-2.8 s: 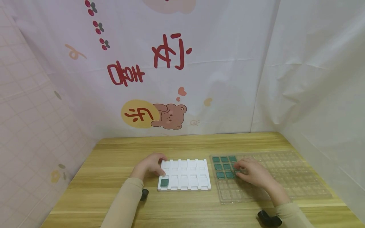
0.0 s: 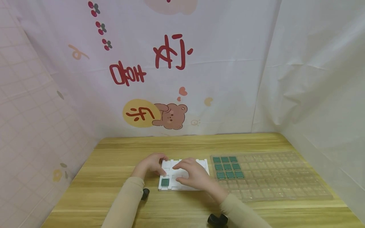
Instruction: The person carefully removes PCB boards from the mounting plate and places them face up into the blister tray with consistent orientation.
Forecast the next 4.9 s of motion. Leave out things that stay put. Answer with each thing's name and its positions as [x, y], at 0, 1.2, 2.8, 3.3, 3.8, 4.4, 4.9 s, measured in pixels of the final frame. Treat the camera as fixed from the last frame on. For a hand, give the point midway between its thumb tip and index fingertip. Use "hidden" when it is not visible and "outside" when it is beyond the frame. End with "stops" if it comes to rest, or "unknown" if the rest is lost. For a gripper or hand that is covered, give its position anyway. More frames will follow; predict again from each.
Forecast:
small green square PCB board: [165, 182] [165, 182] [165, 182] [165, 182] [165, 182] [167, 178] [172, 175]
right hand: [175, 175] [166, 183] [165, 184] [165, 184] [165, 183] [166, 180] [171, 177]

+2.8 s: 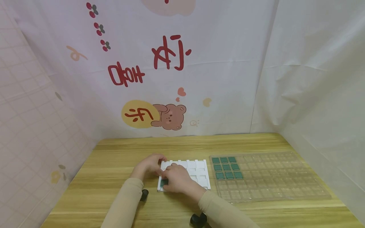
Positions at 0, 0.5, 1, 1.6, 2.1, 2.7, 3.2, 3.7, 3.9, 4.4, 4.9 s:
small green square PCB board: [164, 183] [164, 183] [164, 183] [166, 179] [171, 176] [181, 172] [189, 171] [199, 171] [203, 170] [213, 171] [218, 176]
right hand: [164, 185] [164, 185] [164, 184] [165, 181] [170, 178] [179, 174] [189, 173] [198, 173] [203, 173] [213, 173] [218, 178]

